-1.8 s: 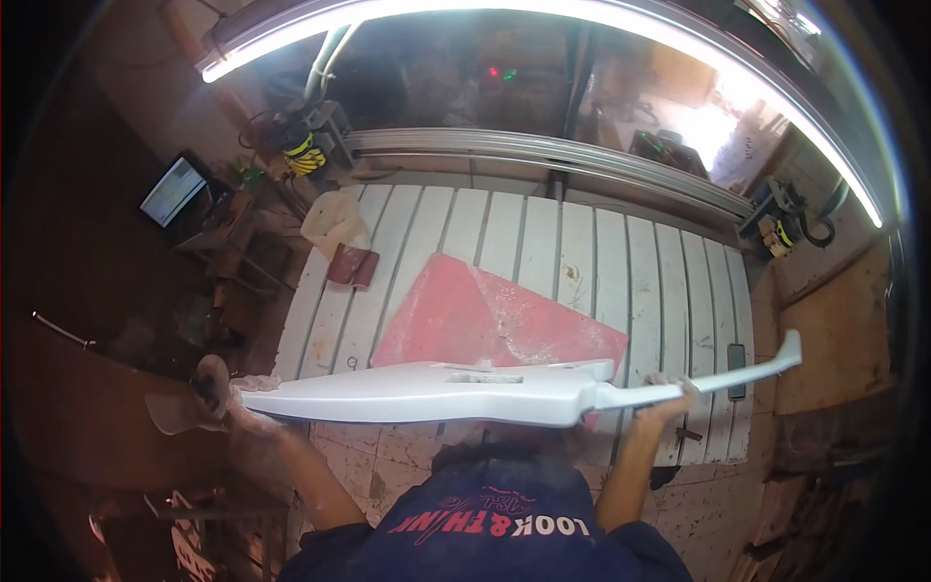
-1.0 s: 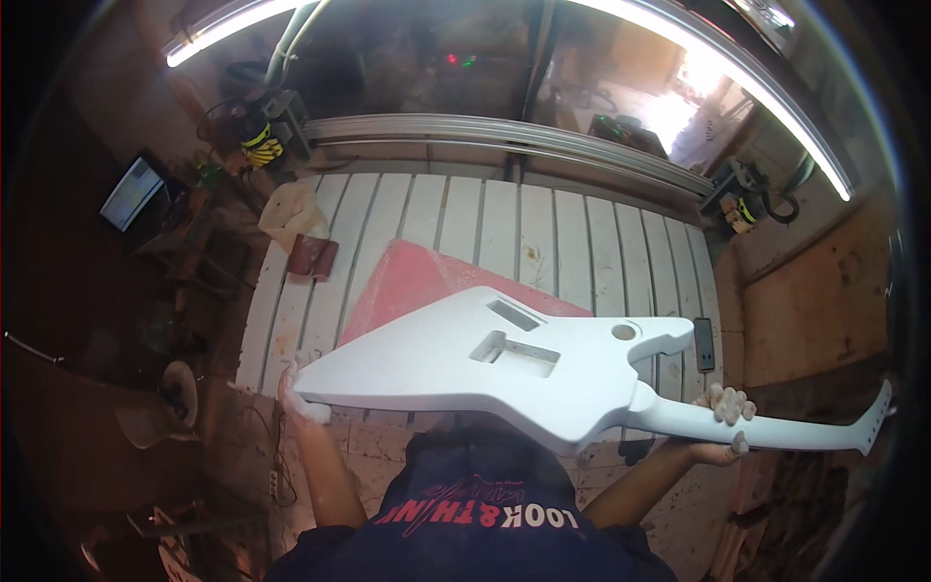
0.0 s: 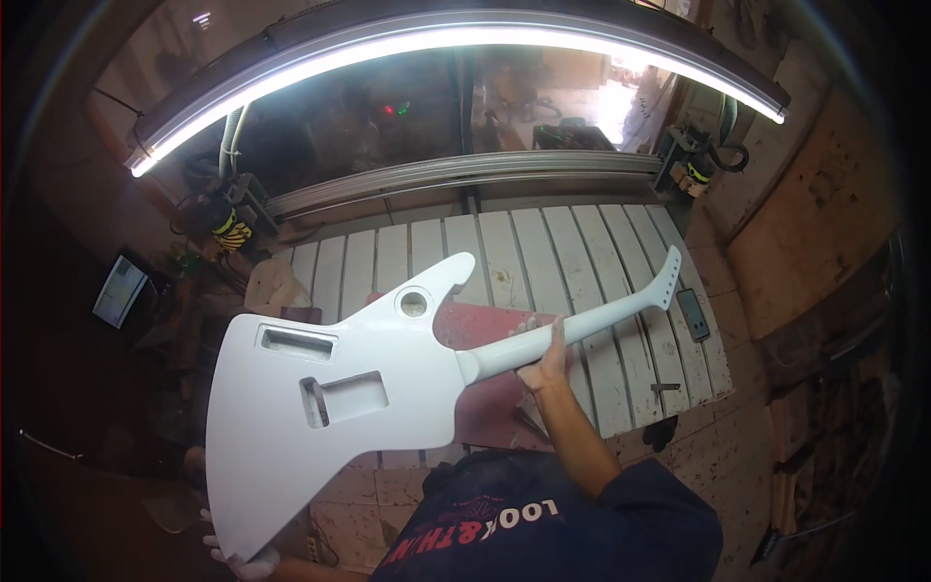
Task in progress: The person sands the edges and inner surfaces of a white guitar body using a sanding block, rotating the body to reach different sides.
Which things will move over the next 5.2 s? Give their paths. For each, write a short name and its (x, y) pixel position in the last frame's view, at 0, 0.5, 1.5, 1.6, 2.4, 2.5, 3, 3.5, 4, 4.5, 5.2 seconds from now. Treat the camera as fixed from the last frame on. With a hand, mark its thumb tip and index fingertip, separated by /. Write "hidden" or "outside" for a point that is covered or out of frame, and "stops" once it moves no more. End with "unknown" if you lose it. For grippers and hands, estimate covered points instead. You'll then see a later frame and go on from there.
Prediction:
white guitar: (378, 386) (427, 394) (695, 502) (685, 484) (335, 374) (311, 382) (303, 420) (301, 434) (296, 423) (283, 451) (402, 374)
left hand: (236, 570)/(210, 544) (258, 533)/(252, 505) (456, 359)/(439, 335) (464, 372)/(434, 335) (213, 423)/(184, 402) (228, 433)/(188, 420) (234, 442)/(194, 460) (255, 447)/(230, 476) (257, 454)/(231, 470) (236, 458)/(241, 490) (324, 403)/(339, 380)
right hand: (562, 315)/(536, 319) (645, 330)/(628, 331) (506, 482)/(780, 347) (447, 479)/(702, 348) (593, 307)/(582, 276) (569, 307)/(529, 286) (433, 396)/(442, 349) (423, 433)/(427, 377) (439, 400)/(452, 356) (388, 416)/(394, 363) (557, 335)/(571, 288)

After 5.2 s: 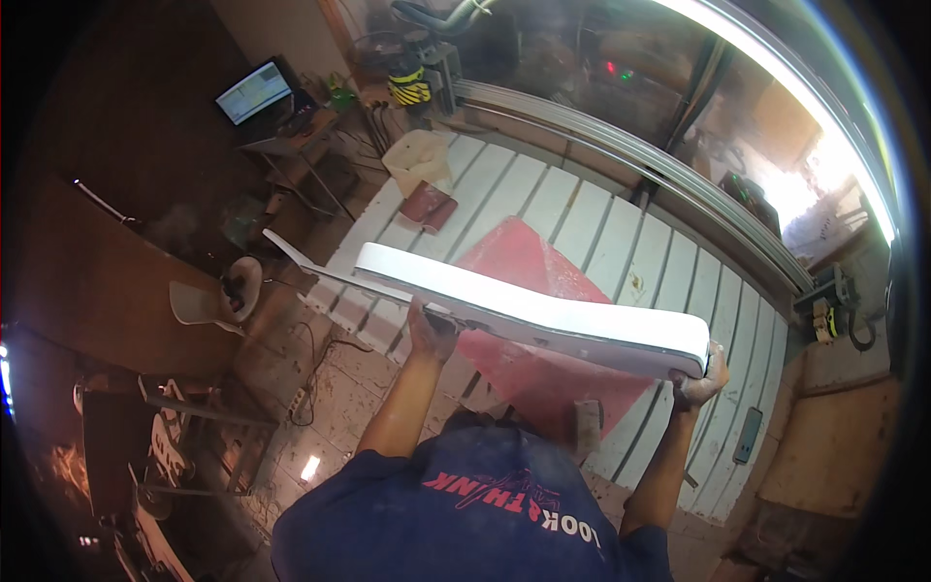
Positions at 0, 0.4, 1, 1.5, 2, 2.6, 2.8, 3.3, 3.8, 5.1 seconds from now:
white guitar: (509, 313) (538, 314) (543, 320) (557, 331) (586, 323) (582, 330) (581, 332) (572, 330) (535, 315) (577, 328)
sanding block: (588, 425) (588, 425) (588, 425) (588, 425) (588, 425) (617, 427) (674, 432) (699, 384) stops
left hand: (412, 291)/(439, 279) (456, 293)/(480, 287) (421, 299)/(413, 296) (627, 376)/(633, 326) (630, 361)/(626, 317) (615, 371)/(611, 328) (606, 371)/(609, 331) (597, 367)/(598, 330) (592, 359)/(606, 329) (599, 363)/(594, 330)
right hand: (665, 376)/(695, 342) (687, 380)/(710, 354) (666, 377)/(697, 361) (669, 392)/(687, 390) (631, 405)/(640, 414) (598, 430)/(625, 429) (660, 426)/(672, 426) (682, 391)/(696, 380) (680, 400)/(692, 388) (675, 396)/(686, 387)

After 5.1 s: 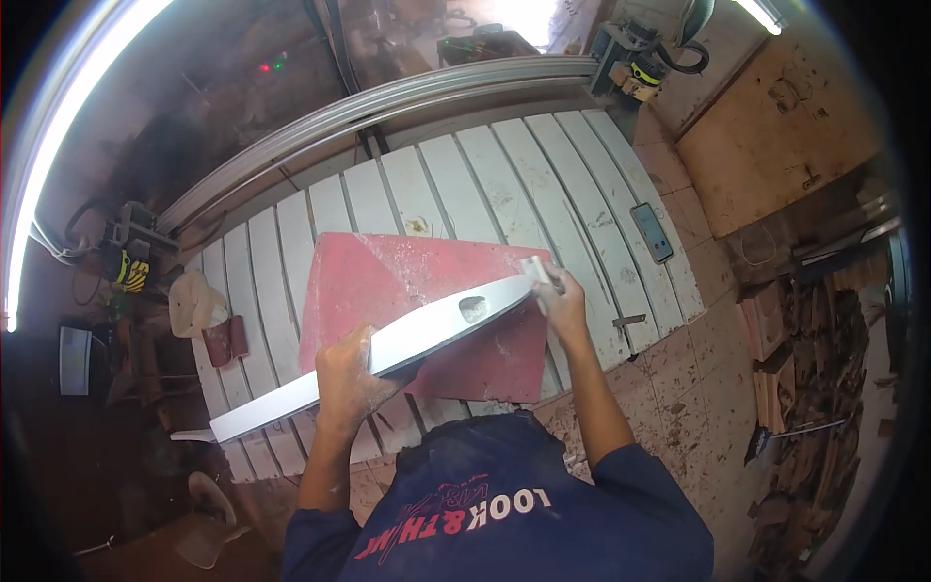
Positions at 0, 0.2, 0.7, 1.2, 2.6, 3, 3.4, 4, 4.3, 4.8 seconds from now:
white guitar: (367, 358) (356, 359) (359, 364) (368, 366) (373, 362) (362, 365) (355, 369) (340, 374) (337, 379) (338, 382)
sanding block: (538, 275) (517, 284) (503, 298) (552, 277) (559, 273) (510, 287) (453, 377) (384, 468) (350, 482) (349, 461)
left hand: (415, 362)/(383, 342) (411, 363)/(374, 341) (411, 364)/(380, 341) (424, 371)/(385, 344) (420, 374)/(386, 344) (421, 367)/(389, 337) (428, 361)/(394, 335) (433, 355)/(393, 325) stops
right hand: (533, 289)/(538, 269) (514, 301)/(522, 275) (495, 318)/(506, 283) (516, 298)/(524, 276) (538, 287)/(544, 271) (497, 297)/(505, 264) (467, 330)/(470, 279) (448, 372)/(423, 324) (448, 345)/(428, 300) (446, 356)/(438, 303)

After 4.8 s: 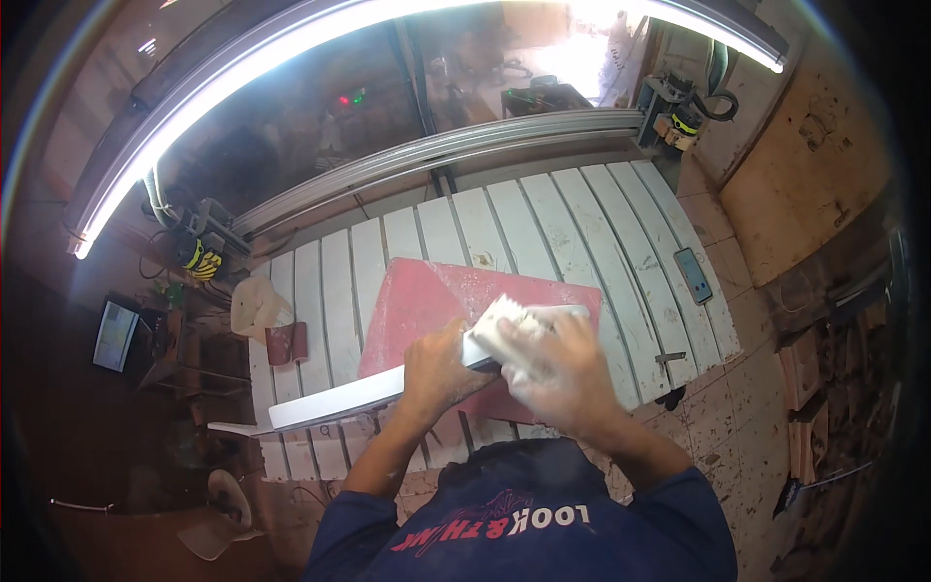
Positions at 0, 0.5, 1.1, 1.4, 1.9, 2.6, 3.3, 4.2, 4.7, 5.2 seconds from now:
white guitar: (412, 378) (418, 376) (425, 394) (437, 383) (438, 378) (438, 382) (431, 371) (420, 376) stops
sanding block: (508, 333) (523, 315) (542, 336) (595, 303) (555, 342) (575, 341) (592, 315) (534, 296) (558, 310) (547, 335)
left hand: (503, 363)/(468, 339) (509, 365)/(473, 341) (491, 395)/(476, 363) (488, 389)/(474, 356) (483, 388)/(466, 355) (484, 391)/(464, 360) (484, 378)/(463, 349) (507, 370)/(470, 344) (510, 366)/(472, 343) (495, 373)/(468, 349)
right hand: (521, 354)/(520, 307) (528, 344)/(523, 299) (558, 349)/(537, 312) (591, 318)/(583, 300) (562, 348)/(570, 313) (577, 347)/(587, 320) (584, 328)/(590, 306) (531, 333)/(535, 288) (544, 324)/(552, 292) (553, 343)/(563, 310)

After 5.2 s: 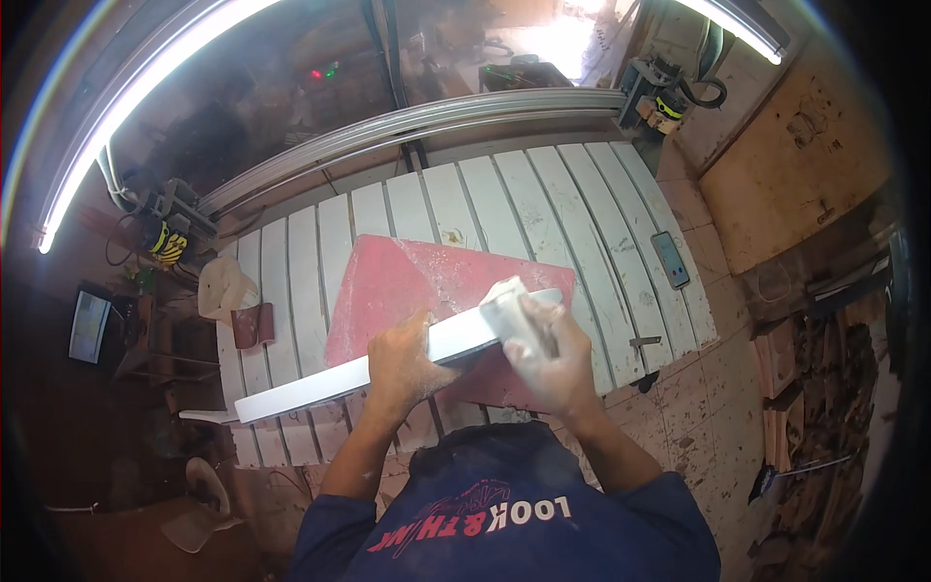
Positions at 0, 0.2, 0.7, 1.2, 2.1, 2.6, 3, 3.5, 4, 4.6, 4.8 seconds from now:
white guitar: (386, 364) (388, 358) (396, 357) (407, 351) (402, 356) (398, 358) (399, 353) (398, 352) (397, 351) (415, 370) (404, 367)
sanding block: (516, 317) (543, 294) (541, 303) (576, 293) (563, 292) (535, 308) (552, 294) (511, 305) (547, 288) (574, 288) (549, 295)
left hand: (461, 356)/(433, 331) (457, 358)/(432, 331) (450, 363)/(423, 333) (457, 363)/(427, 335) (456, 367)/(427, 338) (454, 365)/(422, 340) (455, 360)/(419, 334) (457, 362)/(419, 337) (451, 362)/(419, 336) (474, 401)/(444, 373) (470, 390)/(438, 365)
right hand: (522, 326)/(533, 292) (533, 314)/(541, 286) (542, 311)/(550, 286) (565, 301)/(570, 286) (559, 308)/(565, 292) (541, 314)/(548, 289) (547, 304)/(552, 285) (519, 317)/(527, 283) (542, 301)/(548, 276) (571, 301)/(563, 280) (560, 303)/(543, 283)

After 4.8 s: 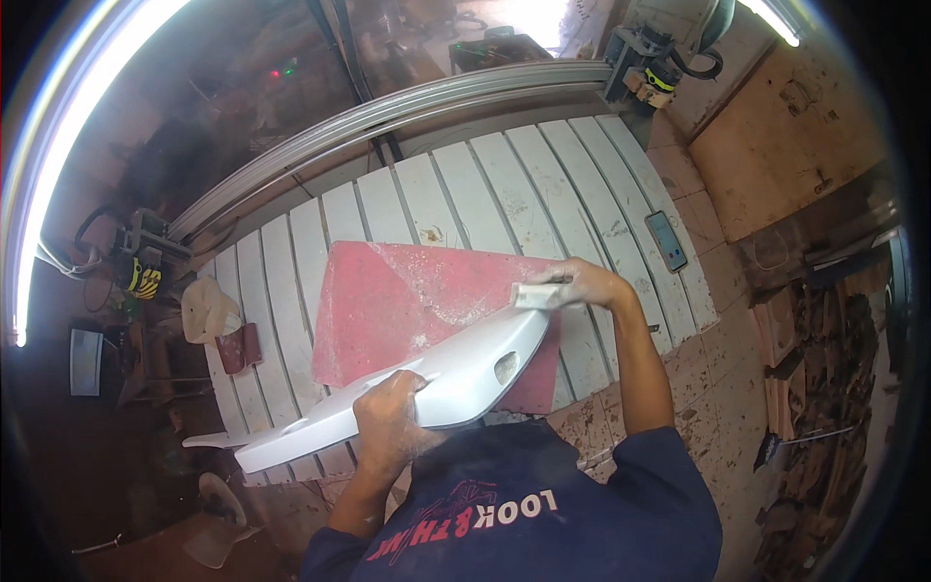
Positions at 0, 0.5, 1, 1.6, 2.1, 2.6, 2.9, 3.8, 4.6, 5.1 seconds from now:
white guitar: (387, 396) (397, 400) (389, 399) (388, 401) (388, 399) (386, 382) (378, 370) (383, 365) (384, 360) (367, 372)
sanding block: (538, 294) (556, 284) (553, 296) (549, 299) (572, 302) (584, 313) (584, 313) (565, 290) (569, 292) (511, 299)
left hand: (458, 413)/(421, 392) (467, 430)/(433, 404) (454, 423)/(427, 395) (448, 413)/(422, 386) (457, 396)/(420, 381) (452, 383)/(409, 361) (438, 369)/(399, 339) (444, 364)/(403, 333) stops
right hand: (550, 303)/(531, 280) (556, 299)/(549, 280) (549, 312)/(549, 287) (546, 320)/(553, 293) (556, 309)/(567, 283) (549, 317)/(552, 285) (536, 319)/(543, 289) (560, 291)/(577, 280) (554, 297)/(562, 274) (511, 316)/(521, 275)

